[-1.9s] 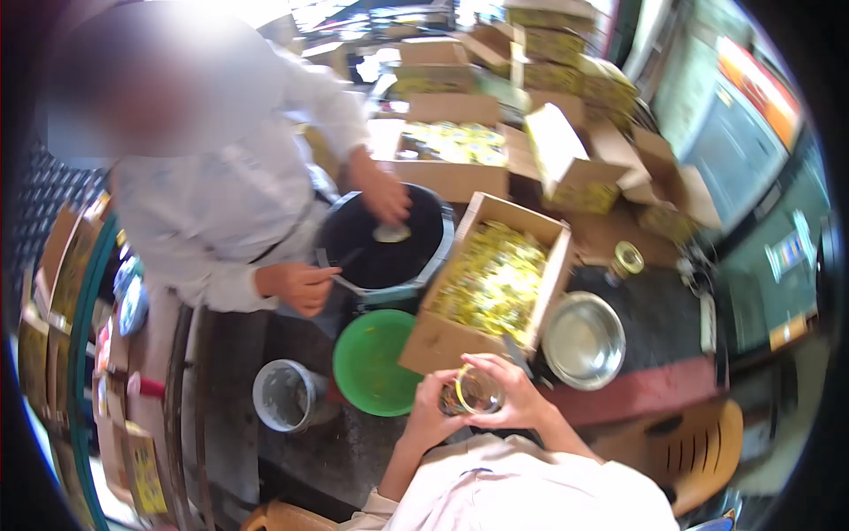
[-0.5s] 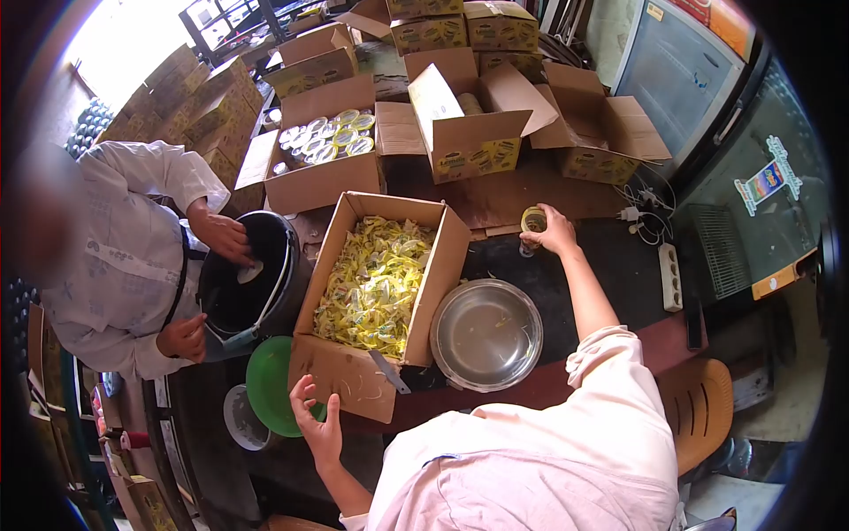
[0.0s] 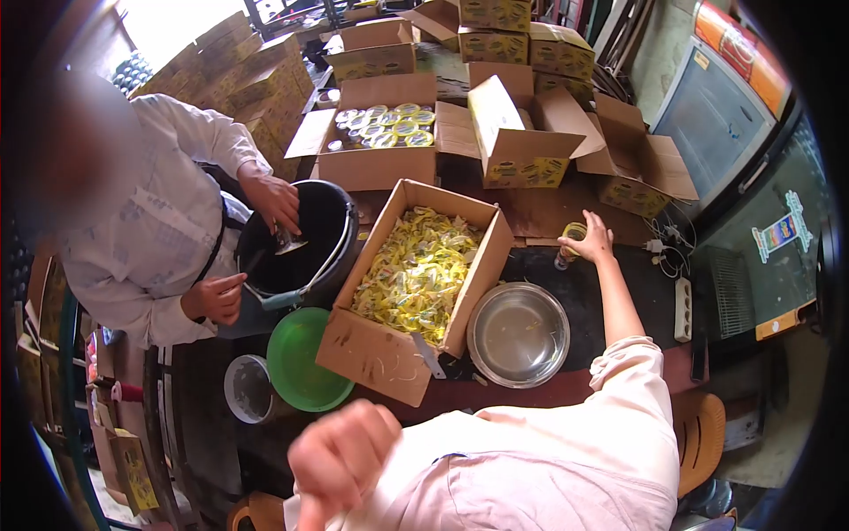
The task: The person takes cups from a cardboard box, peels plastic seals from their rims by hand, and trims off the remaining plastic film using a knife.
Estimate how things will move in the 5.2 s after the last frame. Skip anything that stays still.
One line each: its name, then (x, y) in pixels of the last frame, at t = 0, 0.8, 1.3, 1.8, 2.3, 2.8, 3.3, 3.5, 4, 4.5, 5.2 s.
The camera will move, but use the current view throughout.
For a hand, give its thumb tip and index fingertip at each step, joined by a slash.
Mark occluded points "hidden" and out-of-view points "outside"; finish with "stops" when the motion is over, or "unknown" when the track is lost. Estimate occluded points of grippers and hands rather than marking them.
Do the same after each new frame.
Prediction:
plastic drink cup with yellow Lemon seal: (419, 139) (419, 139) (420, 140) (430, 124) (381, 144) (399, 317) (355, 350) (339, 358) (349, 358) (369, 332) (294, 251)
small metal knife: (427, 356) (427, 356) (427, 356) (427, 356) (427, 356) (427, 356) (427, 356) (427, 356) (428, 358) (458, 307) (310, 241)
left hand: outside/(351, 500) (262, 278)/(268, 275) (273, 259)/(267, 261) (272, 264)/(269, 265) (295, 279)/(278, 269) (416, 353)/(369, 307) (380, 357)/(361, 342) (367, 364)/(336, 351) (378, 368)/(355, 351) (390, 348)/(346, 322) (307, 265)/(285, 242)
right hand: (560, 242)/(586, 210) (427, 171)/(439, 153) (405, 144)/(428, 126) (416, 117)/(444, 100) (375, 154)/(376, 104) (391, 347)/(381, 271) (440, 329)/(448, 310) (439, 361)/(450, 356) (435, 368)/(442, 358) (465, 320)/(467, 315) (339, 253)/(321, 234)

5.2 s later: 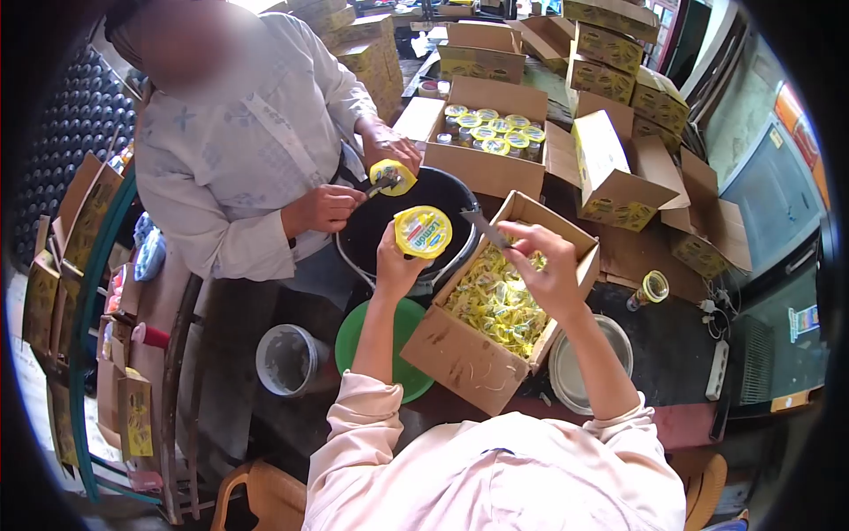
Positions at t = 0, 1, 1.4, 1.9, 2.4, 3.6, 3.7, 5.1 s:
small metal knife: (488, 231) (419, 230) (419, 229) (427, 238) (449, 222) (429, 226) stops
right hand: (510, 251)/(502, 227) (441, 240)/(422, 231) (439, 244)/(420, 236) (450, 249)/(431, 244) (476, 231)/(458, 218) (448, 221)/(438, 225) stops

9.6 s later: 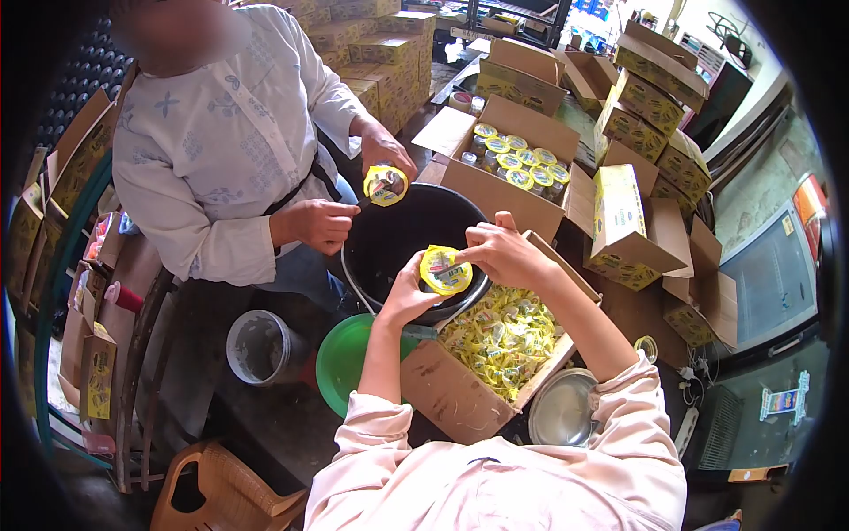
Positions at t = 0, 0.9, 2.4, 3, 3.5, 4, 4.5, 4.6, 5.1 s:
plastic drink cup with yellow Lemon seal: (444, 271) (442, 271) (390, 243) (407, 222) (409, 256) (420, 261) (423, 259) (435, 268) (423, 259)
small metal knife: (454, 264) (456, 264) (548, 415) (557, 410) (565, 407) stops
left hand: (457, 296)/(445, 254) (454, 292)/(440, 257) (415, 265)/(411, 252) (410, 223)/(410, 210) (414, 255)/(417, 237) (404, 275)/(415, 234) (428, 277)/(406, 236) (425, 299)/(411, 252) (424, 269)/(398, 252)
right hand: (477, 259)/(457, 265) (486, 255)/(469, 260) (548, 417)/(550, 407) (556, 414)/(561, 404) (563, 415)/(570, 404) stops

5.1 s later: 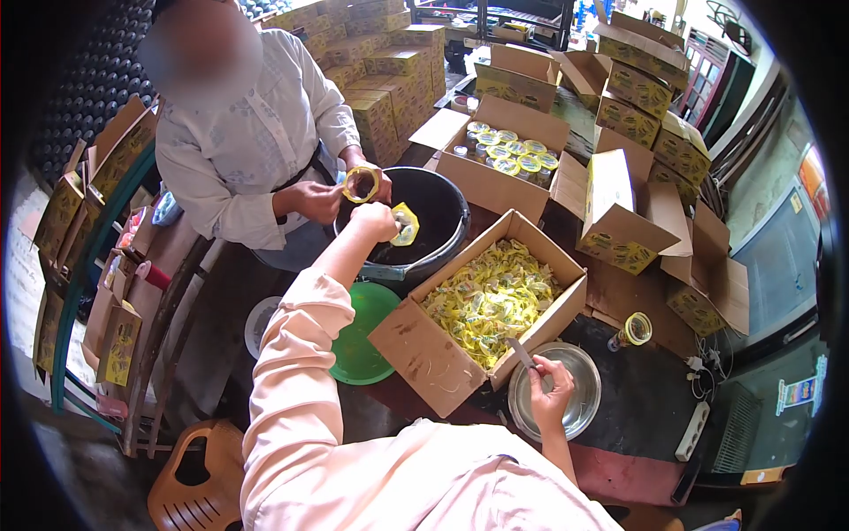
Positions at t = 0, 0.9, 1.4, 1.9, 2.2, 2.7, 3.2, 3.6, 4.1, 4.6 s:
plastic drink cup with yellow Lemon seal: (399, 224) (404, 223) (399, 242) (401, 248) (399, 250) (405, 246) (394, 238) (411, 209) (398, 210) (391, 224)
small metal knife: (524, 352) (530, 350) (536, 355) (502, 364) (478, 370) (477, 371) (480, 378) stops
left hand: (398, 232)/(380, 220) (391, 254)/(386, 224) (389, 259)/(380, 244) (395, 263)/(383, 251) (393, 270)/(384, 249) (394, 269)/(395, 237) (374, 261)/(371, 243) (410, 233)/(398, 206) (405, 238)/(388, 205) (398, 247)/(387, 216)

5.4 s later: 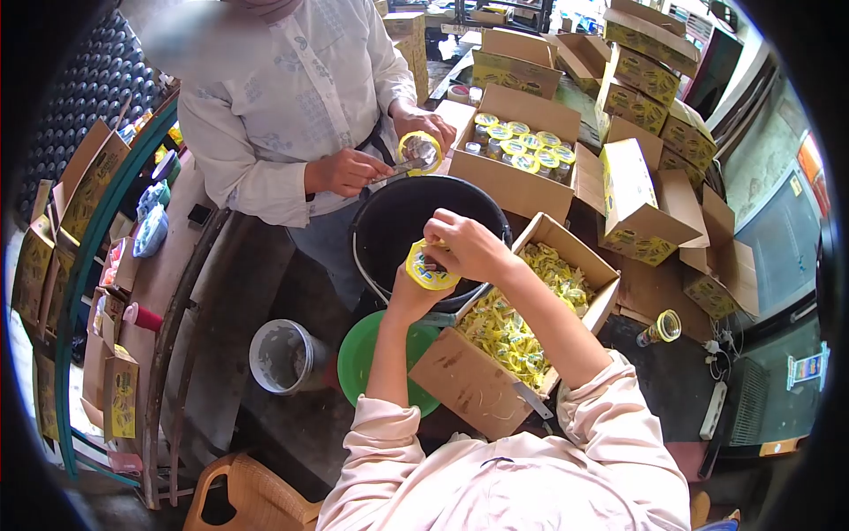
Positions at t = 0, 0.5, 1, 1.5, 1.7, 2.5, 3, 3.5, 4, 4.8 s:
plastic drink cup with yellow Lemon seal: (431, 267) (515, 281) (538, 309) (531, 304) (528, 300) (529, 316) (539, 326) (542, 334) (537, 331) (539, 340)
left hand: (459, 280)/(443, 251) (539, 304)/(527, 265) (558, 327)/(547, 305) (551, 319)/(541, 296) (550, 315)/(538, 295) (546, 336)/(527, 303) (547, 345)/(530, 306) (556, 347)/(550, 318) (549, 343)/(538, 318) (552, 359)/(545, 332)
right hand: (430, 249)/(436, 241) (517, 254)/(535, 252) (548, 276)/(553, 280) (558, 263)/(553, 275) (560, 261)/(553, 272) (562, 289)/(559, 284) (541, 312)/(543, 302) (547, 308)/(548, 304) (574, 297)/(573, 301) (540, 328)/(544, 320)

